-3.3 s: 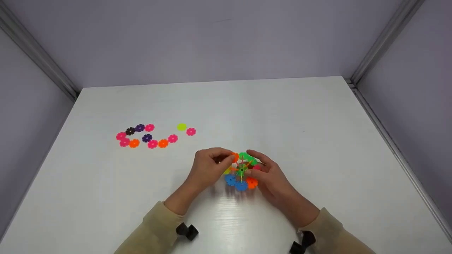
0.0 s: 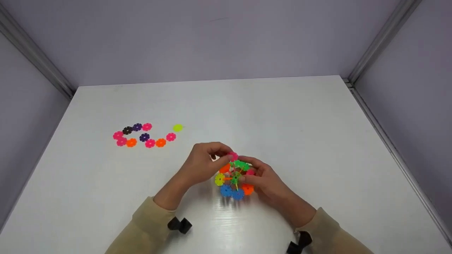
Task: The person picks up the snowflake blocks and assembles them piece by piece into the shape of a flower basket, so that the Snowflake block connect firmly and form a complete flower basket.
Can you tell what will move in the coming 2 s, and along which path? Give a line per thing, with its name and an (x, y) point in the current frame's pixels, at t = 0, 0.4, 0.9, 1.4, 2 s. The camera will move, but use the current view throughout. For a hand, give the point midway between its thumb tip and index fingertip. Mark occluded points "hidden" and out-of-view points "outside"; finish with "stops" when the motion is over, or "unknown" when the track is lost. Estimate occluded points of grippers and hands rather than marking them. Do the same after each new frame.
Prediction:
pink snowflake block: (234, 157) (232, 160) (235, 166) (233, 158) (229, 161)
left hand: (234, 155) (234, 159) (236, 163) (235, 156) (221, 144)
right hand: (239, 167) (239, 166) (239, 167) (245, 160) (243, 161)

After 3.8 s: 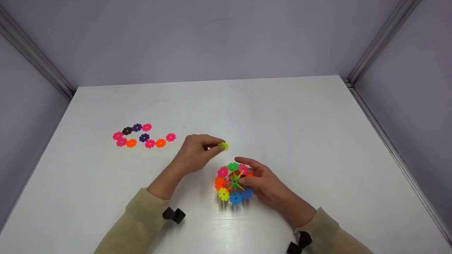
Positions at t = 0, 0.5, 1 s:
yellow snowflake block: (224, 146) (235, 162) (238, 166)
left hand: (226, 145) (237, 161) (239, 164)

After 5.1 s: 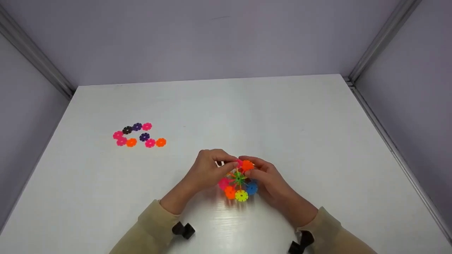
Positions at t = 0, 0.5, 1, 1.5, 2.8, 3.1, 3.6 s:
multicolored snowflake block basket: (239, 181) (241, 180) (240, 176) (244, 167) (266, 136) (270, 134) (270, 132)
pink snowflake block: (224, 183) (226, 182) (226, 179) (231, 169) (253, 128) (257, 127) (258, 125)
yellow snowflake block: hidden (228, 173) (231, 164) (233, 155) (259, 123) (264, 121) (264, 120)
pink snowflake block: (238, 163) (238, 162) (239, 159) (244, 151) (270, 123) (273, 121) (274, 120)
left hand: (240, 162) (239, 161) (239, 158) (235, 155) (258, 130) (262, 129) (256, 128)
right hand: (242, 164) (244, 162) (244, 161) (250, 153) (274, 132) (278, 129) (281, 126)

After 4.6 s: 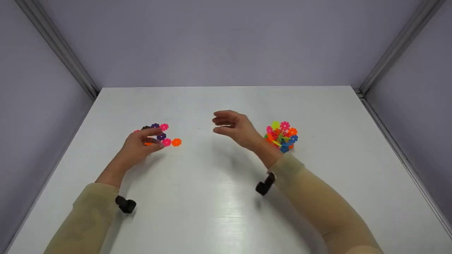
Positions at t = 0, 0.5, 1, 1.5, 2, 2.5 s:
pink snowflake block: (167, 142) (167, 142) (167, 144) (167, 144) (167, 144) (179, 144)
orange snowflake block: (177, 143) (177, 143) (178, 144) (179, 144) (180, 148) (195, 145)
left hand: (165, 137) (168, 141) (169, 141) (169, 143) (169, 143) (182, 140)
right hand: (216, 122) (184, 138) (177, 142) (181, 142) (182, 146) (198, 143)

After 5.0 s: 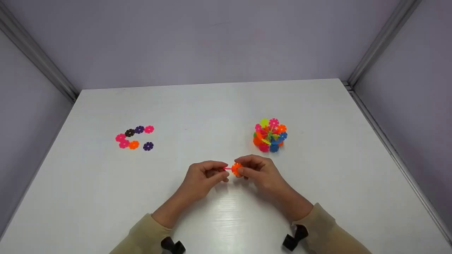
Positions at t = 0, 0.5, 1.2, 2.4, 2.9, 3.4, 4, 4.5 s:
pink snowflake block: (227, 169) (230, 171) (236, 161) (235, 164) (235, 165) (234, 169) (238, 167) (240, 164)
orange snowflake block: (237, 169) (238, 171) (244, 163) (243, 165) (242, 165) hidden hidden hidden
purple snowflake block: (148, 146) (148, 146) (149, 146) (220, 164) (225, 168) (225, 170) (230, 167) (232, 165)
left hand: (229, 170) (230, 171) (151, 142) (226, 163) (231, 168) (231, 169) (223, 163) (141, 140)

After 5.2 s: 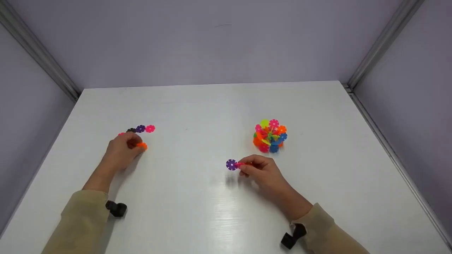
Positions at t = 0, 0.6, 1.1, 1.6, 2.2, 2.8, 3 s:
orange snowflake block: (142, 147) (219, 165) (224, 168) (223, 166) (224, 165) (227, 166) (230, 170)
left hand: (147, 144) (220, 166) (224, 169) (224, 168) (225, 167) (228, 169) (229, 171)

